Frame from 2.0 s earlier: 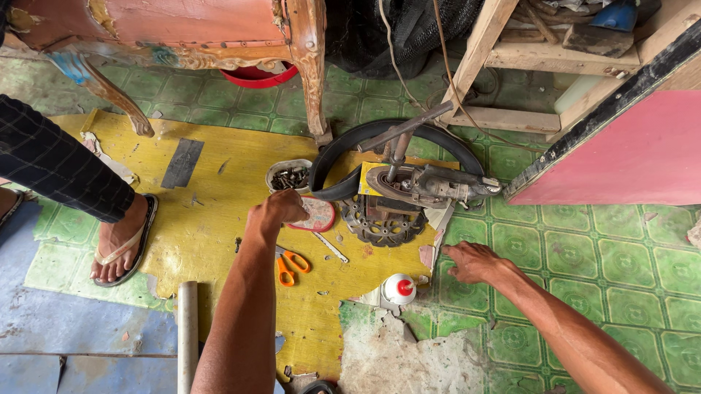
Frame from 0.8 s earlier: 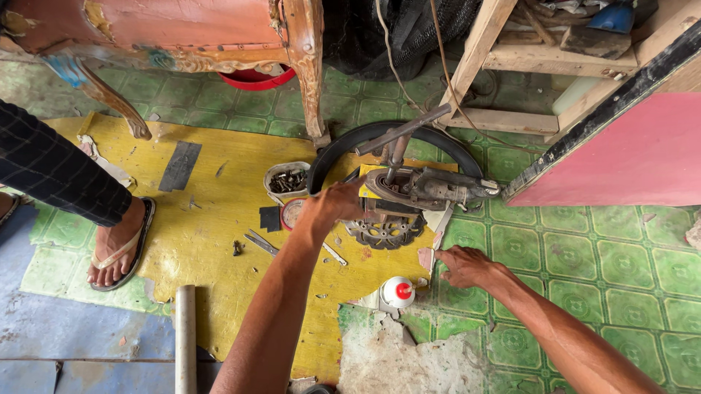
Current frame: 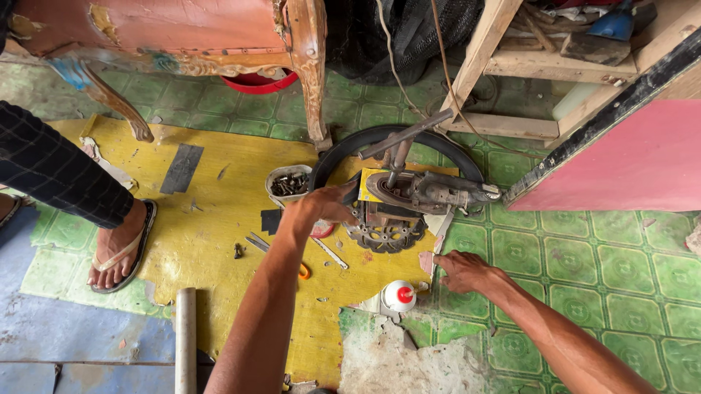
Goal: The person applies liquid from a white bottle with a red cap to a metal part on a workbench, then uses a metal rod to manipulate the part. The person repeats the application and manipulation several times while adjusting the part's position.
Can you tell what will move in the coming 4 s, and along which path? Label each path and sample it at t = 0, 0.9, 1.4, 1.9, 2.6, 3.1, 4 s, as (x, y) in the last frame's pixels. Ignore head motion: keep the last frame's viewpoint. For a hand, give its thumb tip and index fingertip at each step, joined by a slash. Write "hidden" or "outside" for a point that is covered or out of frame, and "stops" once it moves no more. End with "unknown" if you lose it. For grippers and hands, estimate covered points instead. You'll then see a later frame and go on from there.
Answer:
left hand: (355, 229)/(356, 183) (339, 217)/(361, 183) (346, 213)/(350, 203) (362, 153)/(352, 170) (365, 153)/(356, 174) (360, 166)/(346, 177) (362, 167)/(366, 178)
right hand: (441, 284)/(442, 269) (442, 284)/(436, 264) (445, 285)/(437, 267) (442, 289)/(437, 270) (451, 304)/(448, 287) (452, 301)/(448, 283) (456, 301)/(452, 283)

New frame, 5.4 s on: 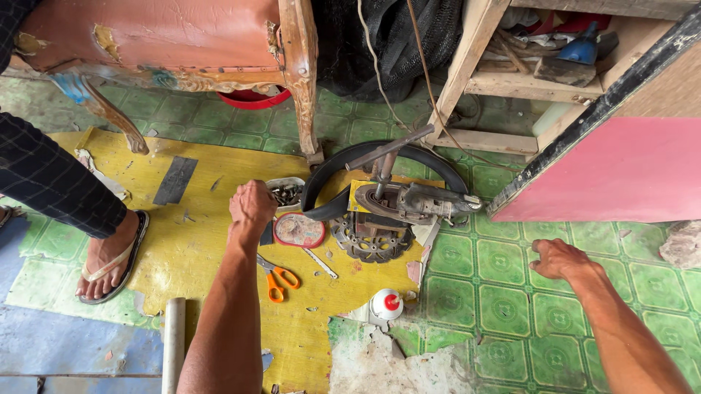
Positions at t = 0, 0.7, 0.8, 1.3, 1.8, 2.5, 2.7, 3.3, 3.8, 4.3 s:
right hand: (528, 265)/(532, 246) (516, 261)/(519, 242) (516, 262)/(519, 242) (513, 261)/(517, 241) stops

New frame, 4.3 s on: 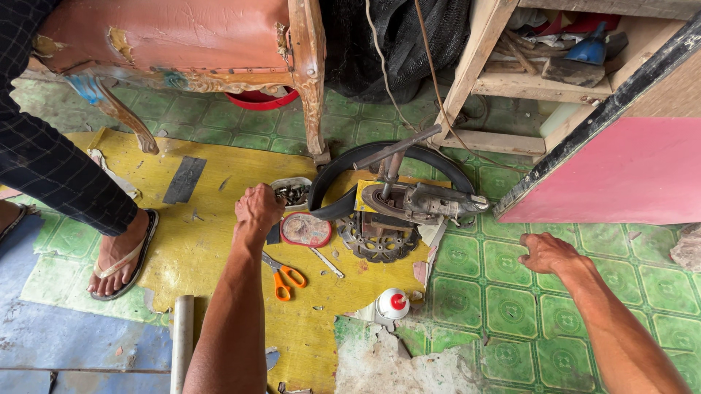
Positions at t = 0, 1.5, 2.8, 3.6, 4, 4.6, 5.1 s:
white bottle with red cap: (392, 304) (392, 304) (385, 292) (400, 279) (404, 272) stops
right hand: (517, 260)/(520, 242) (412, 331)/(399, 273) (376, 310)/(377, 276) (381, 286)/(395, 268) (387, 272)/(394, 277) (394, 263)/(397, 269) (391, 269)/(397, 275)

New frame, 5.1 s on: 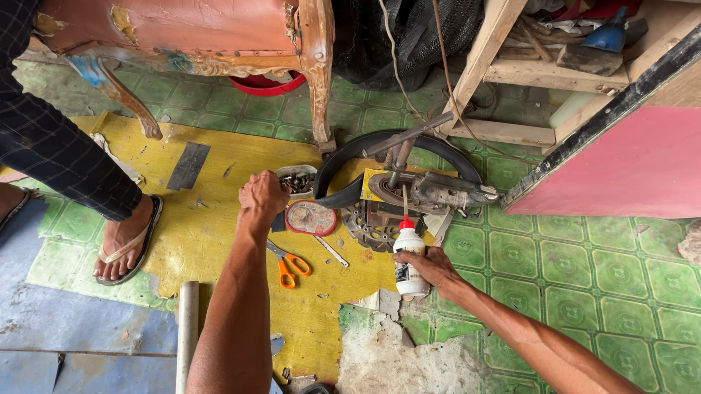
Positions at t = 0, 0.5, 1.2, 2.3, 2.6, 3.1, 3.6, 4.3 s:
white bottle with red cap: (410, 259) (411, 271) stops
left hand: (292, 190)/(275, 186) (292, 190)/(275, 186) (295, 191)/(278, 191) (294, 190)/(277, 190) (304, 178)/(293, 193) (303, 211)/(296, 202) (302, 208)/(295, 195) (328, 192)/(310, 176)
right hand: (396, 259)/(402, 265) (395, 286)/(406, 256) (400, 290)/(404, 259) (437, 301)/(425, 255) (433, 299)/(422, 255) (431, 302)/(422, 261) (430, 301)/(426, 263) (417, 302)/(416, 255)

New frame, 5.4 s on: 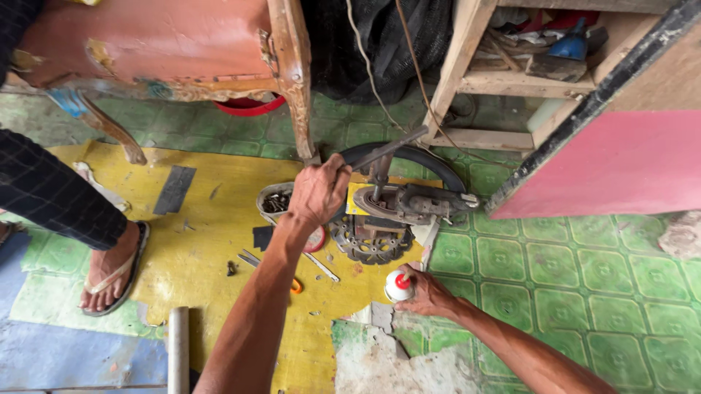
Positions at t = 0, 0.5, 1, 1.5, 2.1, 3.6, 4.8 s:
white bottle with red cap: (399, 286) (392, 281) (386, 283) (390, 286) (391, 288) (392, 268) (392, 282)
left hand: (346, 168)/(340, 172) (348, 165)/(344, 171) (344, 169)/(340, 181) (273, 238)/(267, 243) (288, 248)/(279, 239) (286, 247)/(278, 230) (285, 247)/(277, 237)
right hand: (387, 310)/(389, 268) (379, 299)/(382, 260) (376, 297)/(376, 271) (380, 302)/(383, 276) (378, 300)/(382, 279) (384, 255)/(379, 263) (376, 295)/(387, 274)

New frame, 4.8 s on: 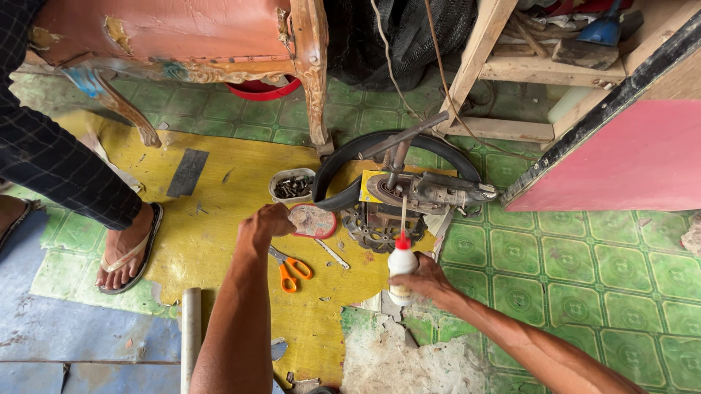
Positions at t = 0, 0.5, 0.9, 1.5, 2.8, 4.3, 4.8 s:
left hand: (296, 232)/(288, 222) (292, 232)/(288, 225) (293, 233)/(287, 224) (313, 247)/(289, 236) (282, 194)/(251, 164) (251, 73)/(207, 24) (267, 116)/(241, 101)
right hand: (387, 283)/(397, 263) (395, 288)/(401, 253) (412, 294)/(410, 252) (451, 287)/(444, 260) (503, 245)/(516, 231) (465, 263)/(469, 243) (460, 263)/(465, 242)

